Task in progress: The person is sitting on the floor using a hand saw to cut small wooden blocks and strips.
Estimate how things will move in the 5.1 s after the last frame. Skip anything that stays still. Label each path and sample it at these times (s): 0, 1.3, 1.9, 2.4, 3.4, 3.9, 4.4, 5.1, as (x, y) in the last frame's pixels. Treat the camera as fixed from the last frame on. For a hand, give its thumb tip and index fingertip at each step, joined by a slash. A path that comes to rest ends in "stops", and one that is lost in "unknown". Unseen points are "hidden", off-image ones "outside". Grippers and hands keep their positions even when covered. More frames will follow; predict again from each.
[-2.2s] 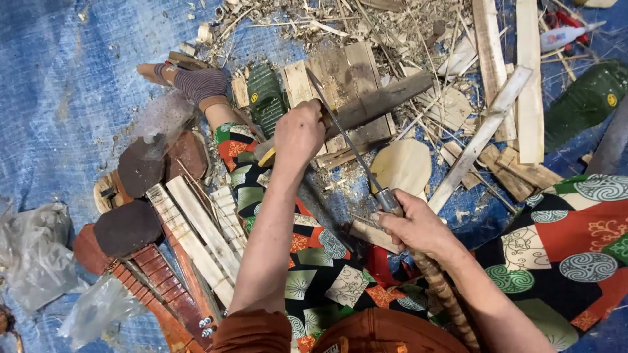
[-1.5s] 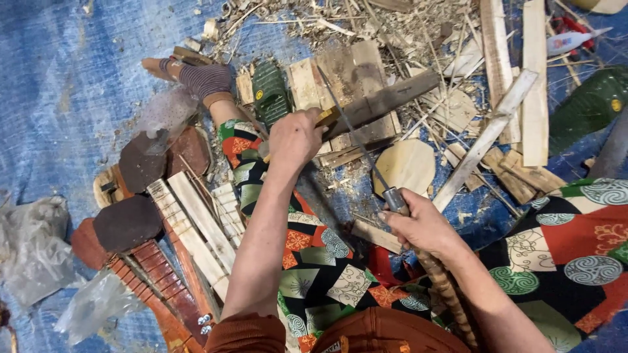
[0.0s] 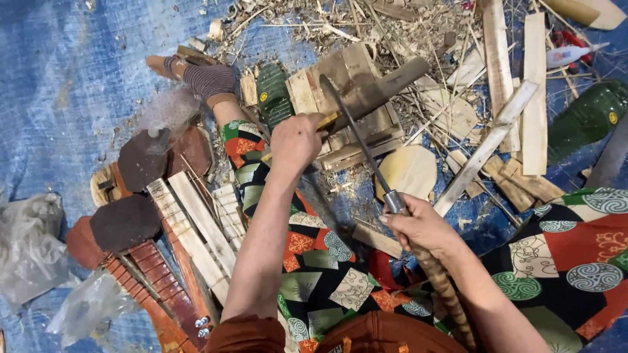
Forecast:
curved billhook knife with wooden handle: (395, 204) (447, 160) (447, 160) (447, 160) (447, 160) (465, 174) (493, 191) (475, 193)
yellow rounded wooden disc: (312, 128) (346, 182) (349, 182) (357, 181) (352, 187) (340, 189) (328, 190) (314, 123)
long dark wooden beam: (355, 108) (339, 114) (345, 107) (359, 111) stops
left hand: (317, 130)/(323, 117) (331, 170)/(309, 161) (343, 170)/(320, 159) (352, 173)/(331, 157) (349, 178)/(323, 159) (342, 183)/(321, 162) (322, 189)/(319, 181) (311, 128)/(307, 127)
right hand: (389, 221)/(387, 215) (379, 96)/(396, 98) (389, 88)/(399, 97) (404, 91)/(412, 100) (448, 121)/(461, 111) (457, 156)/(468, 143) (469, 190)/(469, 162) (449, 186)/(452, 166)

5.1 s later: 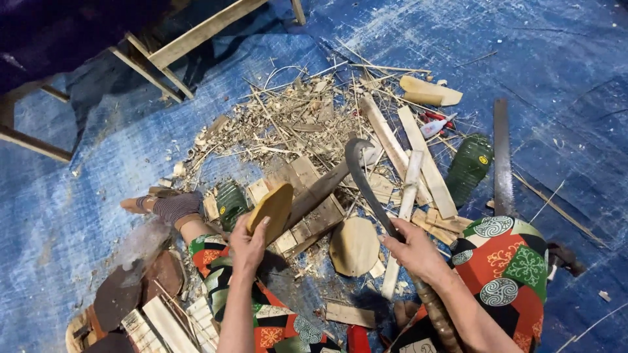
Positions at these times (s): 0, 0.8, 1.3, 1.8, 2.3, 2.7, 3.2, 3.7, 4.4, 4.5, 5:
curved billhook knife with wooden handle: (399, 239) (391, 237) (364, 234) (336, 239) (343, 236) (339, 239) (343, 237) (351, 232) stops
yellow rounded wooden disc: (270, 214) (277, 203) (285, 199) (290, 197) (288, 198) (288, 195) (286, 195) (293, 191) stops
left hand: (267, 218)/(265, 218) (278, 209)/(271, 208) (286, 207)/(280, 201) (289, 210)/(286, 200) (287, 208)/(288, 197) (287, 208)/(285, 198) (285, 208)/(285, 194) (290, 197)/(286, 185) (293, 196)/(291, 190) stops
right hand: (385, 240)/(385, 224) (384, 238)/(385, 222) (358, 240)/(353, 227) (332, 241)/(323, 234) (338, 238)/(331, 231) (336, 239)/(328, 227) (339, 238)/(332, 231) (344, 231)/(338, 227) (340, 229)/(331, 222) stops

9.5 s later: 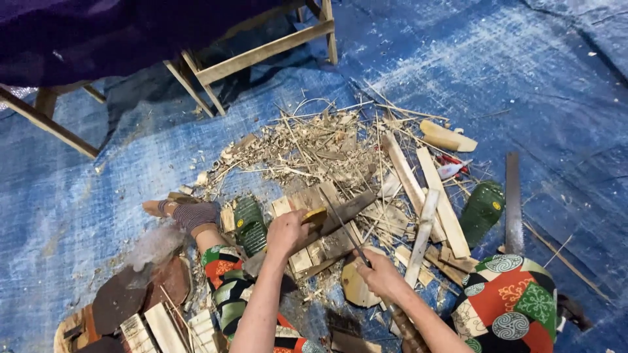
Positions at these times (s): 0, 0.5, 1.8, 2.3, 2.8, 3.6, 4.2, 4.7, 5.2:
curved billhook knife with wooden handle: (368, 264) (388, 281) (373, 274) (372, 271) stops
right hand: (357, 266)/(354, 253) (371, 291)/(363, 255) (360, 284)/(350, 259) (362, 279)/(351, 257) stops

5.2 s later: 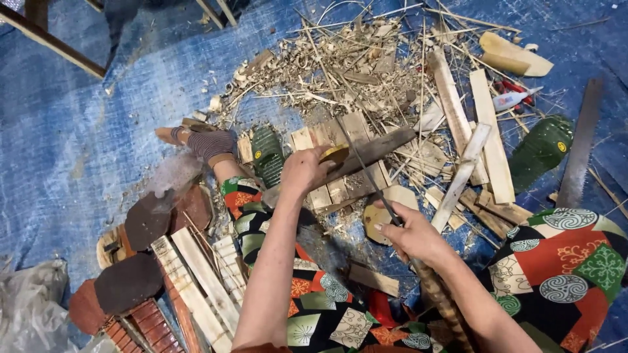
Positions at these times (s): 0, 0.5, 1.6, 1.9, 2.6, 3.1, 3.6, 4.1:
curved billhook knife with wooden handle: (396, 221) (392, 218) (400, 214) (406, 213) (391, 225) (401, 219) (388, 228) (380, 233)
yellow rounded wooden disc: (330, 156) (328, 156) (318, 158) (300, 159) (324, 174) (324, 168) (303, 172) (310, 168)
left hand: (330, 167)/(329, 151) (329, 167)/(328, 152) (321, 165)/(318, 153) (289, 163)/(279, 155) (319, 182)/(306, 170) (325, 173)/(318, 159) (300, 185)/(293, 171) (310, 177)/(302, 162)
right hand: (382, 229)/(376, 207) (382, 230)/(372, 209) (387, 223)/(383, 200) (393, 222)/(387, 200) (379, 234)/(370, 211) (386, 228)/(378, 202) (375, 237)/(365, 214) (371, 242)/(360, 220)

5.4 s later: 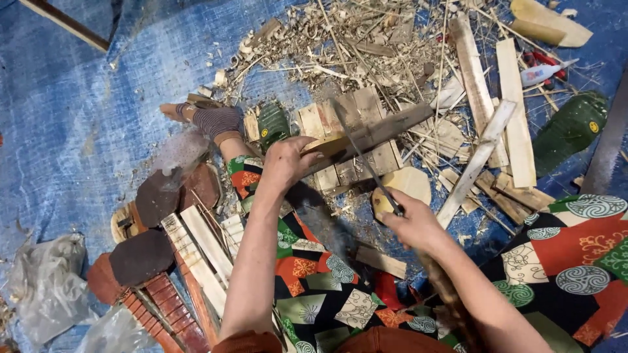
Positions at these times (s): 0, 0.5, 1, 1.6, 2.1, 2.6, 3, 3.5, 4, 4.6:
right hand: (385, 214)/(383, 191) (380, 226)/(374, 197) (382, 217)/(376, 191) (387, 214)/(381, 193) (379, 221)/(375, 196) (382, 225)/(372, 198) (378, 217)/(373, 197) (380, 218)/(375, 194) (380, 227)/(372, 195) (378, 220)/(373, 199)

